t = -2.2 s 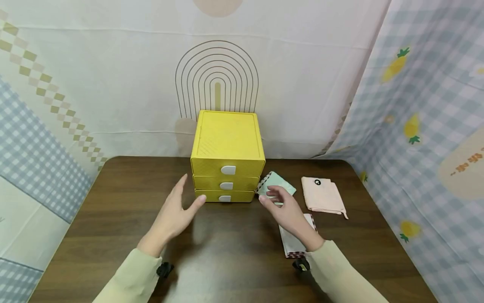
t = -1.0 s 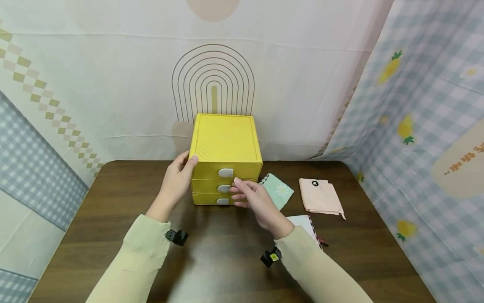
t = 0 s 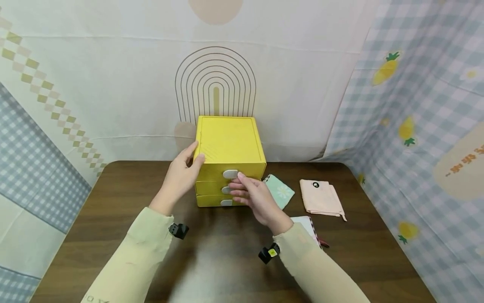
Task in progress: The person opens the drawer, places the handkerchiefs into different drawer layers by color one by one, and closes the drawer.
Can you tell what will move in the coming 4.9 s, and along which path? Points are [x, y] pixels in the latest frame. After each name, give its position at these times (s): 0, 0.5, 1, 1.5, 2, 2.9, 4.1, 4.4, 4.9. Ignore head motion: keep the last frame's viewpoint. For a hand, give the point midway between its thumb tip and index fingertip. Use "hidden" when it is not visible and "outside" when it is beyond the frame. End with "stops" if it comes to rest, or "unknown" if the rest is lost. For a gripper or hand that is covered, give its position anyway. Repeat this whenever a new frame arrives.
yellow drawer with white handle: [230, 172] [229, 172] [228, 173] [227, 173] [229, 179] [231, 204] stops
right hand: [236, 177] [233, 174] [230, 175] [230, 175] [232, 181] [234, 211] [306, 220] stops

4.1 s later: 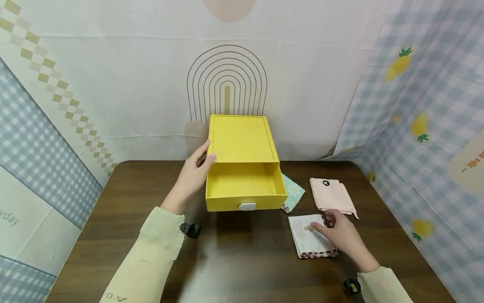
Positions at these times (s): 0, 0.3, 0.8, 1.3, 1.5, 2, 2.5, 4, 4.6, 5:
white patterned handkerchief: [312, 236] [312, 236] [312, 236] [312, 236] [310, 235] [310, 235] [318, 222] [244, 171] [245, 174] [238, 181]
right hand: [319, 218] [318, 219] [319, 220] [319, 222] [319, 223] [318, 224] [327, 211] [255, 161] [260, 165] [252, 174]

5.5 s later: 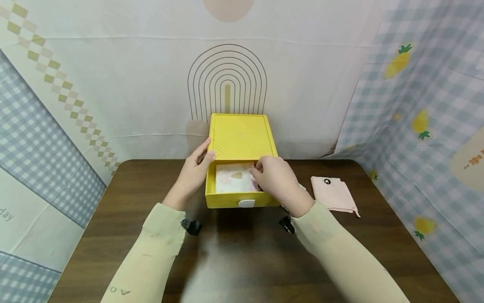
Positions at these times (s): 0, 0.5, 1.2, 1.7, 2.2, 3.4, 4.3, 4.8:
yellow drawer with white handle: [245, 199] [245, 199] [244, 197] [245, 198] [245, 193] [243, 169] stops
right hand: [255, 175] [256, 167] [251, 205] [251, 209] [251, 204] [247, 179] [248, 187] [244, 191]

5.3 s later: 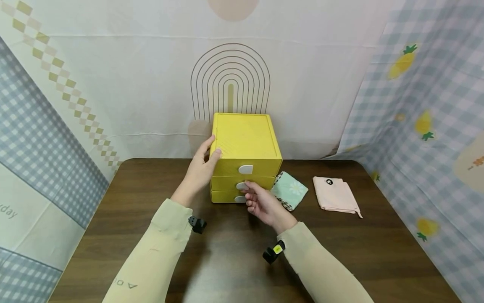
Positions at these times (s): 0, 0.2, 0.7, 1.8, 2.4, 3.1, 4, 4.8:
yellow drawer with white handle: [242, 184] [243, 184] [242, 188] [243, 192] [243, 200] [245, 215] stops
right hand: [246, 186] [245, 186] [245, 190] [246, 195] [246, 205] [248, 222] [286, 218] [295, 182]

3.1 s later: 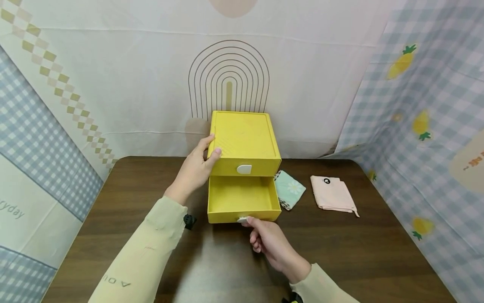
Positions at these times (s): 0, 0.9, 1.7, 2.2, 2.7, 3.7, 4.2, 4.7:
mint green handkerchief: [289, 189] [289, 189] [287, 189] [285, 189] [288, 196] [289, 201] [290, 202] [299, 198]
right hand: [246, 222] [284, 218] [293, 181] [290, 186] [294, 195] [299, 197] [300, 198] [309, 195]

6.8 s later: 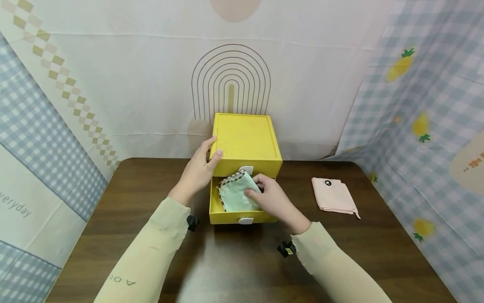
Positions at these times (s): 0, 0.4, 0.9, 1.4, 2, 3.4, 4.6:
right hand: [248, 190] [251, 191] [252, 191] [258, 190] [257, 187] [249, 226] [247, 217]

